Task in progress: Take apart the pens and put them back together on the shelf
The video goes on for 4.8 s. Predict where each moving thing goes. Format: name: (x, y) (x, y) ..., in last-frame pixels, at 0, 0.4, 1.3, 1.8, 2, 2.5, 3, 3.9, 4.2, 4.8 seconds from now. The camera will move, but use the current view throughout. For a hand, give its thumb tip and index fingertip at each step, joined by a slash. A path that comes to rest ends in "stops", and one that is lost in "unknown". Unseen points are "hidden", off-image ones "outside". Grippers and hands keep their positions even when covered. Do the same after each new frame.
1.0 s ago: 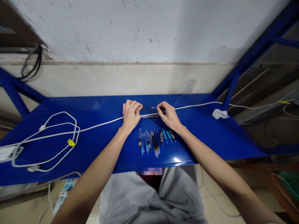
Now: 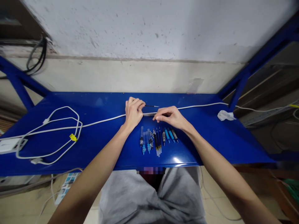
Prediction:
gray pen grip with tip: (165, 115) (161, 123) (176, 125) (183, 125) (182, 130) (176, 130) stops
thin pen ink refill: (149, 106) (150, 106) (151, 106) (151, 104) (152, 104) (156, 105) (158, 106) (161, 107) (166, 101) (168, 110)
clear pen barrel: hidden hidden hidden hidden hidden hidden hidden (149, 111) (147, 110) (136, 138)
left hand: (143, 104)/(146, 107) (143, 104)/(145, 108) (143, 104)/(145, 107) (144, 104)/(147, 107) (145, 104)/(147, 108) (148, 106)/(151, 108) (150, 106)/(153, 108) (155, 109)/(155, 109) (152, 107)/(152, 106) (139, 127)/(137, 130)
right hand: (155, 118)/(154, 120) (153, 132)/(152, 130) (155, 123)/(155, 123) (179, 118)/(183, 123) (174, 124)/(179, 126) (169, 103)/(168, 100) (166, 107)/(166, 105) (167, 102)/(167, 104) (177, 97)/(177, 100) (172, 100)/(172, 100)

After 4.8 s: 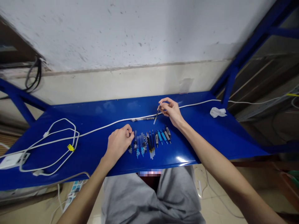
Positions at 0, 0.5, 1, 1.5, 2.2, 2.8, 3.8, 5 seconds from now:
thin pen ink refill: (157, 114) (153, 135) (152, 141) stops
left hand: (132, 132)/(131, 135) (133, 105)/(133, 112) (128, 109)/(126, 114) (127, 116)/(125, 117) (127, 117)/(122, 116) (129, 109)/(132, 108) (133, 110)/(137, 111) (132, 118)/(134, 122)
right hand: (160, 103)/(161, 103) (148, 128)/(151, 125) (150, 131)/(152, 129) (153, 124)/(157, 123) (166, 110)/(175, 109) (166, 107)/(171, 106) (161, 105)/(160, 108) (162, 111)/(156, 111)

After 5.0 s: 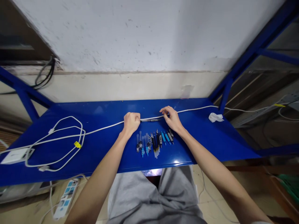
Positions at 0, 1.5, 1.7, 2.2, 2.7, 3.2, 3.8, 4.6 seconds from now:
thin pen ink refill: (157, 141) hidden hidden (153, 107) (157, 108) (157, 111) (156, 111) (156, 113)
clear pen barrel: (138, 143) (138, 143) (138, 143) (142, 131) (146, 119) (147, 119) (147, 119) (149, 116)
left hand: (137, 119)/(139, 122) (144, 109)/(144, 108) (143, 108)/(144, 107) (148, 113)/(150, 111) (151, 116)/(154, 114) stops
right hand: (166, 114)/(160, 113) (158, 153)/(152, 123) (158, 149)/(153, 118) (149, 114)/(157, 96) (151, 116)/(156, 105) (152, 116)/(157, 110) (154, 112)/(158, 108) (158, 110)/(155, 111)

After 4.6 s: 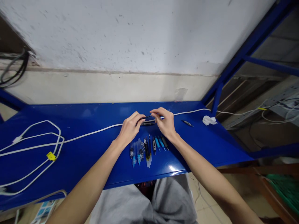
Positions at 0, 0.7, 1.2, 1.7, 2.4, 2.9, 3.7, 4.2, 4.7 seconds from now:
gray pen grip with tip: (187, 123) (174, 131) (166, 139) (164, 141) stops
right hand: (151, 114)/(148, 114) (172, 133)/(170, 129) (169, 133)/(164, 133) (168, 128)/(165, 128) (151, 166)/(145, 128) (145, 145)/(144, 139) (141, 146)/(142, 143) (141, 143)/(142, 141) (139, 140)/(139, 138)

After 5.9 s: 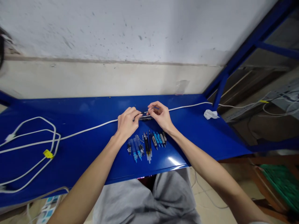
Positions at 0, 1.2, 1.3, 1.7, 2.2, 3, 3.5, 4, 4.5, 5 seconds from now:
right hand: (148, 110)/(149, 109) (145, 114)/(148, 115) (145, 114)/(148, 115) (147, 111)/(149, 113) (145, 113)/(147, 115) (145, 114)/(146, 116) (144, 114)/(146, 116) (150, 135)/(144, 124) (154, 143)/(147, 124) (166, 147)/(157, 126)

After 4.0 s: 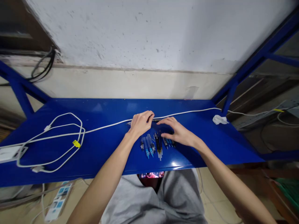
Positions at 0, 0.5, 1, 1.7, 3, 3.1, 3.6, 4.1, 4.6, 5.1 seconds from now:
gray pen grip with tip: (174, 138) (174, 138) (174, 138) (163, 111) (162, 116) stops
clear pen barrel: hidden hidden hidden (150, 119) (152, 119) (152, 119) (154, 117) stops
left hand: (153, 116)/(154, 117) (155, 116)/(156, 117) (155, 116)/(156, 117) (156, 116)/(156, 117) (158, 118)/(158, 119) (158, 118)/(158, 118) (159, 125)/(168, 110) (156, 116)/(157, 116) (158, 117)/(157, 117) (158, 118)/(158, 118)
right hand: (161, 135)/(157, 124) (164, 142)/(158, 125) (175, 148)/(167, 127) (158, 112)/(160, 110) (160, 116)/(158, 116) (160, 116)/(158, 116) (158, 118)/(154, 116) (160, 114)/(160, 113) (161, 114)/(161, 118) (159, 116)/(159, 119)

